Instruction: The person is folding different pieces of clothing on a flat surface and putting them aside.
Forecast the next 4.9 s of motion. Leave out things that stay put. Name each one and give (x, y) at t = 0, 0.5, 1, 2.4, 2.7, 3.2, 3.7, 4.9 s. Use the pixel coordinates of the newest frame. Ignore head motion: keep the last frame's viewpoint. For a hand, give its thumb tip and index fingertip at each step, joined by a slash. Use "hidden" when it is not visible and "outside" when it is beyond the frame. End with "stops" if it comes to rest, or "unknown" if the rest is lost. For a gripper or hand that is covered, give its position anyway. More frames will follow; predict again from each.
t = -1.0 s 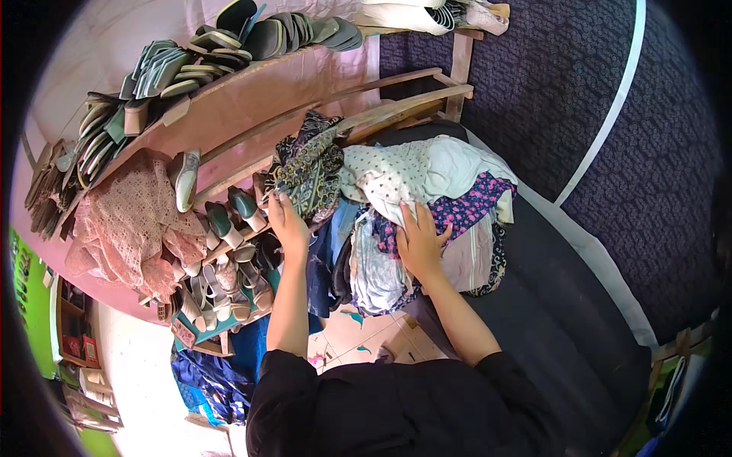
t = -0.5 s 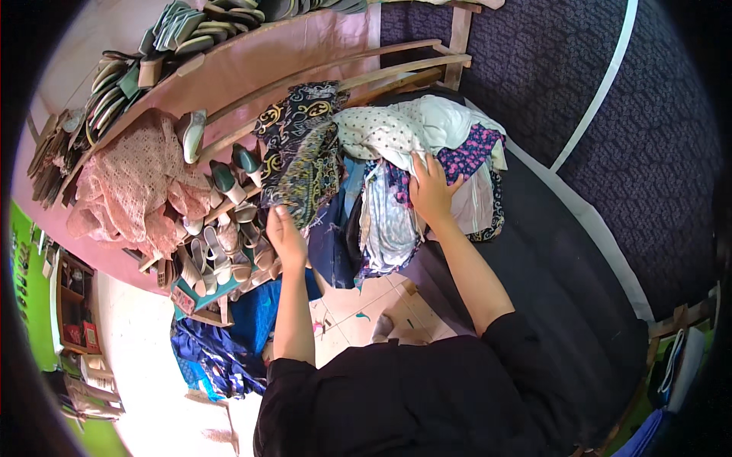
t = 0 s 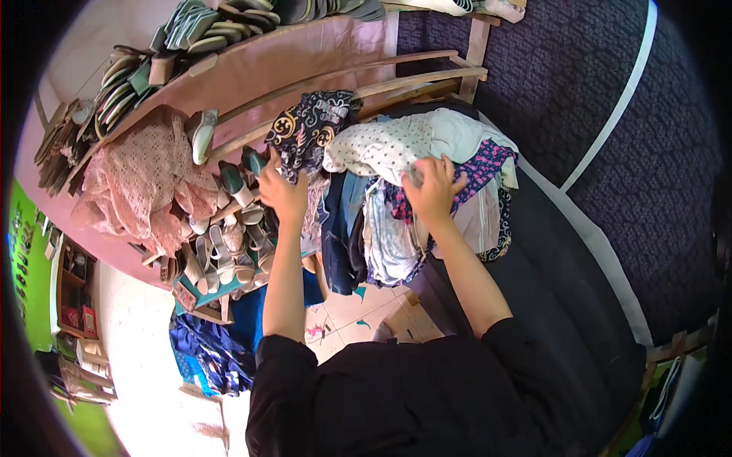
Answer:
black and gold batik cloth: (307, 131) (314, 121) (288, 163) (282, 200) (289, 286) (277, 280) (318, 303) (271, 288)
pinkish-brown patterned scarf: hidden hidden hidden (301, 205) (301, 205) (301, 205) (308, 209) (328, 215)
dark navy garment: (336, 246) (336, 246) (336, 246) (336, 246) (336, 246) (336, 246) (336, 246) (367, 264)
left hand: (304, 174)/(274, 159) (314, 143)/(279, 139) (259, 199)/(258, 195) (276, 254)/(274, 251) (279, 297)/(273, 294) (264, 275)/(259, 270) (328, 249)/(338, 258) (270, 252)/(273, 263)
right hand: (411, 178)/(420, 161) (410, 183)/(407, 164) (379, 185)/(381, 161) (399, 183)/(399, 159) (342, 217)/(344, 203) (315, 254)/(319, 254) (318, 270)/(321, 269) (403, 193)/(390, 176)

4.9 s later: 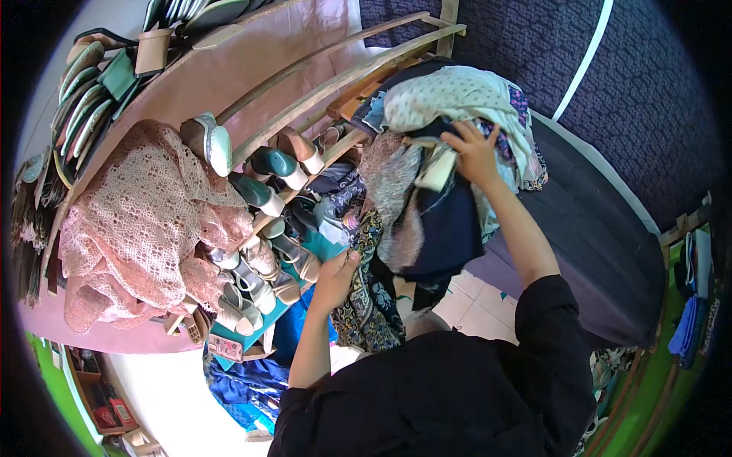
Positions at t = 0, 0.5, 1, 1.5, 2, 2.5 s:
black and gold batik cloth: (367, 291) (366, 296) (383, 273) (368, 287) hidden hidden
pinkish-brown patterned scarf: (393, 192) (377, 182) (445, 173) (406, 192) (396, 196) (381, 142)
white polka-dot garment: (444, 96) (444, 96) (444, 96) (444, 96) (444, 96) (462, 83)
dark navy garment: (444, 228) (418, 244) (450, 243) (431, 249) (438, 238) (438, 238)
left hand: (354, 252)/(353, 264) (371, 258)/(366, 273) (349, 263)/(356, 284) (357, 247)/(352, 258) (439, 243)/(405, 200) (426, 176)/(402, 139)
right hand: (460, 151)/(445, 137) (402, 206)/(392, 208) (469, 145)/(459, 137) (448, 181)/(442, 154) (435, 190)/(445, 146) (503, 106)/(507, 99)

